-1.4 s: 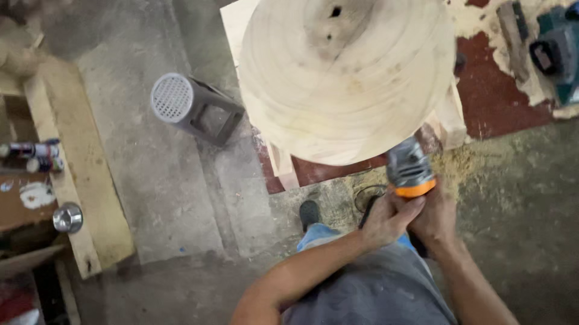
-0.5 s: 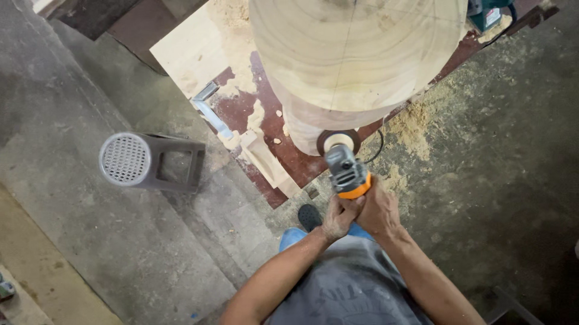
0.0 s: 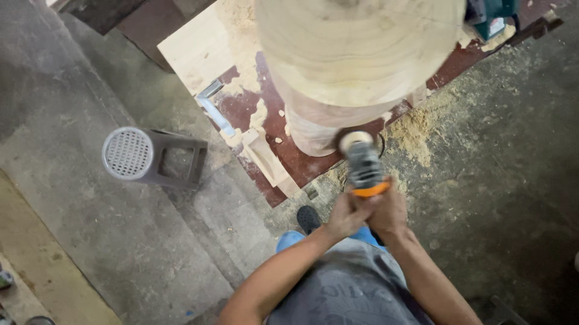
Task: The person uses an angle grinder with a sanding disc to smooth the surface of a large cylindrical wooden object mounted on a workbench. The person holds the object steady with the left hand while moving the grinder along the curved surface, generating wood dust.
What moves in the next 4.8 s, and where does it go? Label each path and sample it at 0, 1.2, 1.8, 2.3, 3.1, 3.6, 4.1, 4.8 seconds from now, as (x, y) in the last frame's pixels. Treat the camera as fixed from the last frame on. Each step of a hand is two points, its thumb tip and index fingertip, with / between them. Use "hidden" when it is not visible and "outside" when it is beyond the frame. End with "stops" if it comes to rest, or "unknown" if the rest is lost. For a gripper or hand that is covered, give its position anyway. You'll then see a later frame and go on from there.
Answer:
grey and orange angle grinder: (367, 179) (322, 178) (338, 166) (371, 151) (356, 169) (288, 168) (296, 180) (309, 184)
left hand: (374, 202)/(375, 199) (334, 195)/(335, 211) (348, 185)/(348, 193) (385, 168)/(380, 162) (355, 191)/(347, 190) (290, 190)/(298, 185) (297, 202)/(299, 203) (299, 205)/(310, 202)
right hand: (355, 191)/(373, 181) (321, 195)/(339, 185) (330, 181)/(355, 167) (373, 157)/(373, 154) (341, 171)/(350, 167) (270, 177)/(295, 167) (276, 187)/(306, 184) (284, 185)/(319, 189)

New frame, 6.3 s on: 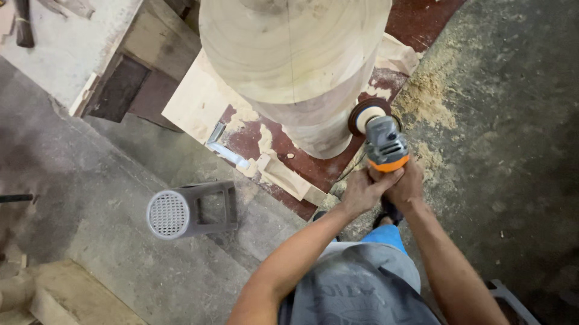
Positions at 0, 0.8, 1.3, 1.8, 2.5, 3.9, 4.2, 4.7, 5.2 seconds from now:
grey and orange angle grinder: (387, 154) (370, 164) (395, 118) (346, 163) (401, 143) (391, 122) (349, 176) (379, 156) (400, 110)
left hand: (396, 178)/(385, 181) (389, 176)/(385, 165) (417, 123)/(409, 123) (364, 178)/(354, 167) (413, 161)/(406, 155) (412, 130)/(403, 139) (369, 184)/(362, 179) (399, 162)/(399, 163) (422, 115)/(414, 113)
right hand: (370, 169)/(388, 157) (364, 179)/(380, 154) (385, 136)/(394, 117) (358, 173)/(364, 152) (388, 156)/(406, 142) (387, 142)/(393, 122) (367, 186)/(366, 162) (386, 172)/(386, 142) (405, 126)/(406, 102)

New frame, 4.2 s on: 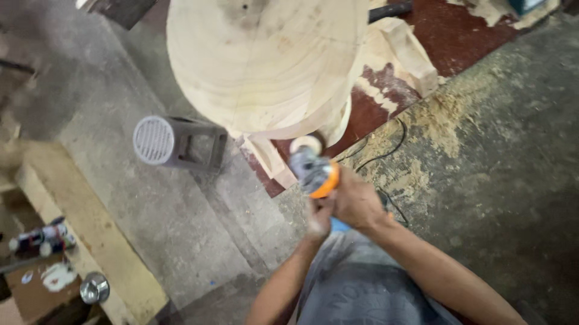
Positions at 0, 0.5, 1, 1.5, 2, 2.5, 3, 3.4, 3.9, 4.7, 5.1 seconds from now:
grey and orange angle grinder: (319, 178) (354, 175) (401, 139) (382, 149) (388, 136) (375, 136) (476, 120) (409, 107) (416, 104) (356, 138) (401, 119)
left hand: (335, 192)/(333, 184) (368, 191)/(369, 190) (417, 157)/(414, 149) (400, 163)/(399, 156) (410, 152)/(416, 158) (389, 146)/(391, 144) (414, 97)/(429, 99) (431, 100)/(446, 125) (436, 116)/(445, 133) (370, 153)/(380, 167) (407, 140)/(415, 154)
right hand: (326, 198)/(340, 174) (351, 194)/(369, 164) (394, 159)/(414, 133) (387, 167)/(397, 139) (389, 161)/(402, 135) (375, 154)/(376, 121) (405, 116)/(390, 105) (407, 121)/(403, 108) (406, 127)/(423, 103) (360, 157)/(379, 132) (389, 143)/(413, 124)

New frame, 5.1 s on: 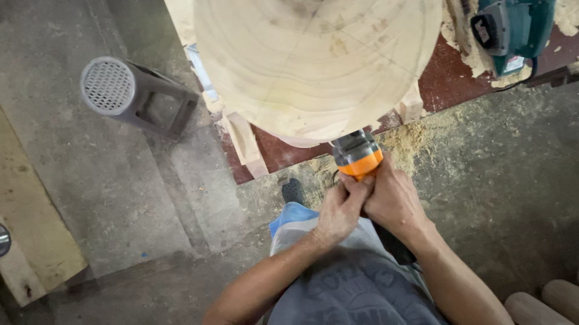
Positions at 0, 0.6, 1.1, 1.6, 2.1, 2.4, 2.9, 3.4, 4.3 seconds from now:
grey and orange angle grinder: (359, 158) (334, 141) (350, 132) (341, 135) (336, 160) (317, 170) (373, 145) (320, 168) (308, 170)
left hand: (360, 181)/(364, 194) (345, 160)/(347, 175) (362, 153)/(359, 161) (354, 153)/(354, 157) (350, 177)/(351, 169) (333, 188)/(336, 188) (375, 172)/(369, 171) (330, 191)/(330, 176) (326, 190)/(324, 171)
right hand: (343, 181)/(368, 165) (326, 162)/(352, 144) (340, 153)/(365, 132) (334, 156)/(354, 132) (335, 181)/(354, 153) (322, 194)/(340, 163) (354, 160)/(377, 147) (316, 191)/(333, 162) (313, 190)/(332, 166)

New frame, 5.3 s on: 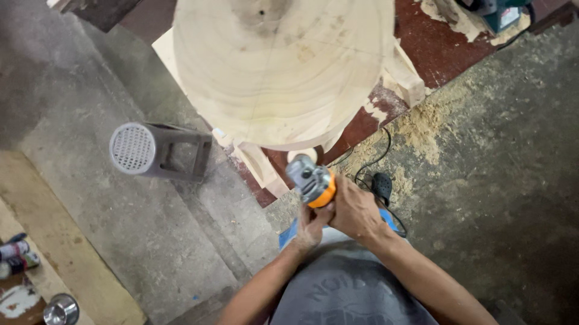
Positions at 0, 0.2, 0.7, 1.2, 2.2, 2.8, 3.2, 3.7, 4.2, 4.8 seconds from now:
grey and orange angle grinder: (316, 187) (315, 183) (358, 157) (382, 141) (360, 187) (372, 155) (379, 105) (342, 166) (363, 111) (343, 164)
left hand: (332, 205)/(332, 191) (331, 201)/(330, 187) (377, 176)/(377, 174) (399, 161)/(392, 153) (379, 203)/(373, 190) (392, 165)/(382, 160) (403, 117)/(391, 124) (366, 170)/(366, 172) (388, 112)/(383, 113) (367, 168)/(354, 159)
right hand: (324, 211)/(337, 182) (322, 208)/(334, 176) (361, 177)/(371, 145) (375, 164)/(392, 134) (367, 203)/(370, 169) (372, 172)/(380, 142) (373, 133)/(374, 104) (370, 172)/(360, 146) (372, 127)/(372, 97) (363, 172)/(354, 145)

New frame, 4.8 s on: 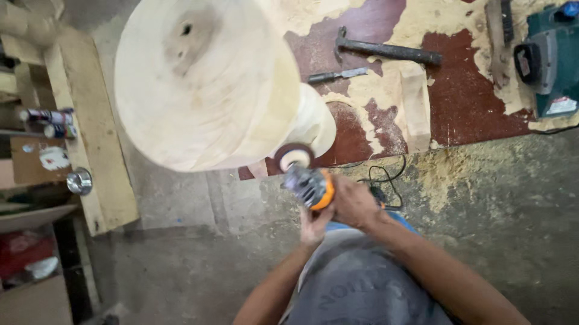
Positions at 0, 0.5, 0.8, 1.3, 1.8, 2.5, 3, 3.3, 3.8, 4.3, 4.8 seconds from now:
grey and orange angle grinder: (315, 189) (342, 172) (367, 139) (304, 189) (355, 127) (326, 160) (353, 125) (330, 143) (350, 111) (357, 114) (349, 173)
left hand: (333, 204)/(328, 189) (357, 189)/(353, 177) (379, 158)/(374, 154) (322, 205)/(315, 196) (375, 142)/(365, 149) (345, 176)/(347, 171) (367, 152)/(375, 137) (350, 155)/(357, 163) (374, 134)/(372, 130) (375, 145)/(380, 131) (362, 200)/(364, 193)
right hand: (327, 205)/(333, 177) (344, 189)/(349, 159) (358, 161)/(375, 132) (324, 201)/(325, 175) (350, 149)/(356, 125) (341, 178)/(347, 148) (352, 150)/(368, 118) (342, 166)/(348, 132) (350, 137)/(370, 106) (352, 137)/(368, 111) (343, 196)/(345, 178)

